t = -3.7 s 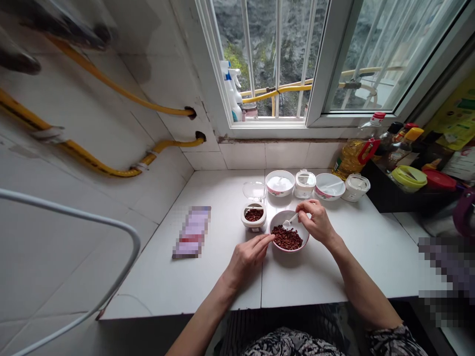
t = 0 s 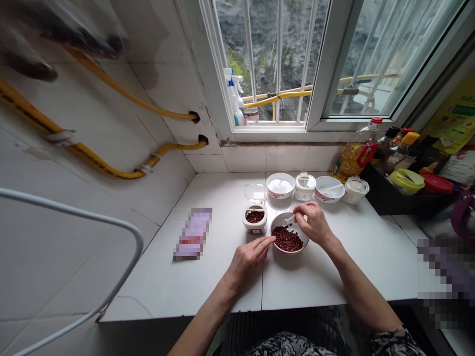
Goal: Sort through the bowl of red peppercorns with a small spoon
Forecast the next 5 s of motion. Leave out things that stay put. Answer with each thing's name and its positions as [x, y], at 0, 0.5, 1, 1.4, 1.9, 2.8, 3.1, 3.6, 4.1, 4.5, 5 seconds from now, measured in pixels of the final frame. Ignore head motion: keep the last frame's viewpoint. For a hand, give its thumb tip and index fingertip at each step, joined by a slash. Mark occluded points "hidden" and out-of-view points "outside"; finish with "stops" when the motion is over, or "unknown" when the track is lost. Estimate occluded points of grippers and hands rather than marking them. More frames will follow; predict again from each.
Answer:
small white plastic spoon: [292, 218] [288, 220] [288, 221] [287, 215] [280, 209] [290, 220] [289, 222] [291, 221] [291, 221] [280, 211] [285, 212]
right hand: [297, 213]/[291, 217] [298, 212]/[294, 214] [298, 212]/[294, 214] [297, 208]/[294, 209] [293, 209]/[286, 210] [299, 213]/[295, 214] [298, 213]/[294, 214] [299, 214]/[295, 216] [300, 214]/[295, 215] [292, 205]/[290, 206] [295, 208]/[289, 210]

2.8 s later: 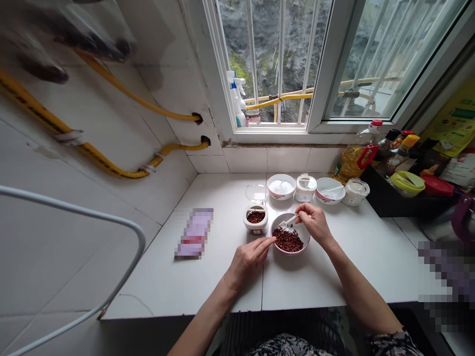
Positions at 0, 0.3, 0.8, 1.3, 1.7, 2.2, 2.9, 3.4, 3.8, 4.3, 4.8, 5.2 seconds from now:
small white plastic spoon: [290, 221] [289, 223] [291, 221] [291, 221] [281, 212] [286, 213] [289, 220] [287, 225] [287, 224] [280, 211] [288, 215] [291, 225]
right hand: [299, 214]/[295, 215] [299, 214]/[295, 215] [300, 215]/[295, 216] [300, 215]/[295, 215] [293, 206]/[291, 207] [295, 209]/[290, 211] [299, 213]/[294, 216] [294, 217]/[290, 221] [297, 215]/[293, 216] [292, 206]/[289, 207] [298, 209]/[293, 212] [296, 216]/[292, 221]

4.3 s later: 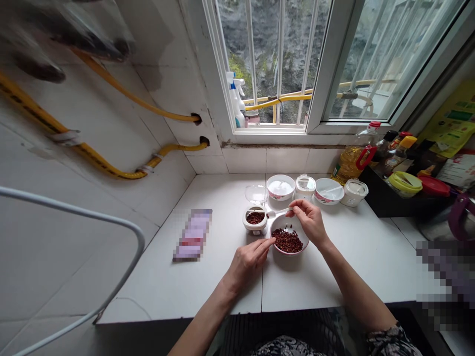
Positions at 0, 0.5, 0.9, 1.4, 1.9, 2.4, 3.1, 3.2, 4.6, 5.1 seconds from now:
small white plastic spoon: [280, 212] [288, 216] [291, 226] [290, 226] [287, 228] [289, 225] [291, 223] [292, 222] [285, 226] [288, 223]
right hand: [292, 206]/[289, 208] [298, 210]/[293, 213] [296, 217]/[291, 221] [299, 217]/[294, 218] [294, 219]/[291, 222] [299, 216]/[294, 217] [301, 215]/[296, 216] [301, 215]/[296, 216] [293, 217]/[288, 221] [300, 214]/[296, 215]

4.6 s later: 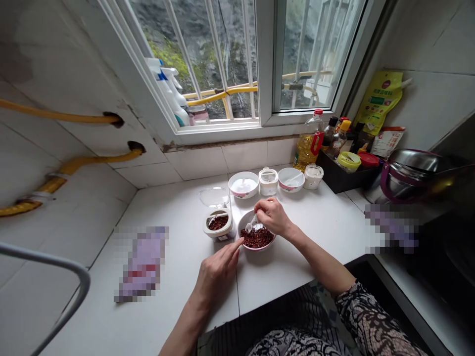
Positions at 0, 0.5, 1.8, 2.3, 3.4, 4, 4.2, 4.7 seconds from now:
right hand: [259, 211]/[254, 216] [264, 207]/[260, 208] [259, 212]/[256, 217] [264, 207]/[260, 211] stops

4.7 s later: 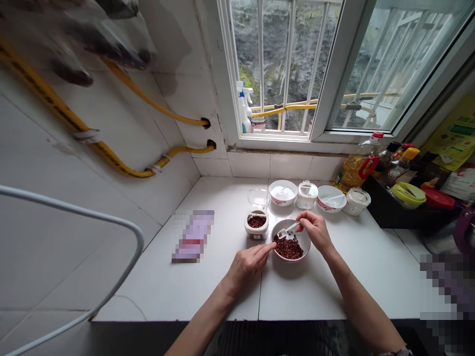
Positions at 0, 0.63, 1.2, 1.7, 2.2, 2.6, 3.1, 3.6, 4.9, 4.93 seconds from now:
small white plastic spoon: [289, 228] [287, 231] [285, 234] [280, 218] [293, 224] [293, 235] [294, 235] [293, 234] [293, 228] [293, 229]
right hand: [300, 219]/[297, 222] [295, 223]/[293, 226] [294, 226]/[290, 228] [294, 214]/[291, 215] [300, 219]/[295, 224] [298, 226]/[294, 233] [302, 223]/[298, 229] stops

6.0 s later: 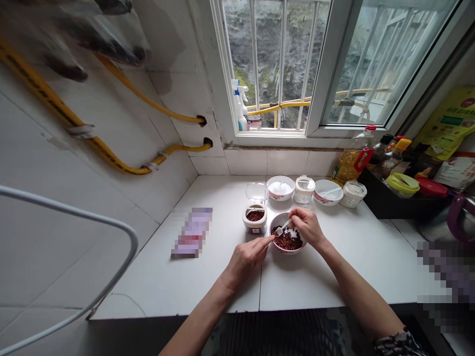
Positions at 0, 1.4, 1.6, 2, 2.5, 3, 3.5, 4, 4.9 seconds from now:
small white plastic spoon: [285, 225] [289, 224] [288, 222] [268, 212] [291, 222] [287, 221] [286, 222] [287, 223] [267, 212]
right hand: [293, 218]/[289, 221] [297, 215]/[292, 217] [298, 213]/[294, 215] [280, 213]/[275, 214] [296, 214]/[291, 219] [297, 214]/[292, 215] [295, 216]/[290, 218] [295, 216]/[291, 218] [279, 213]/[273, 215]

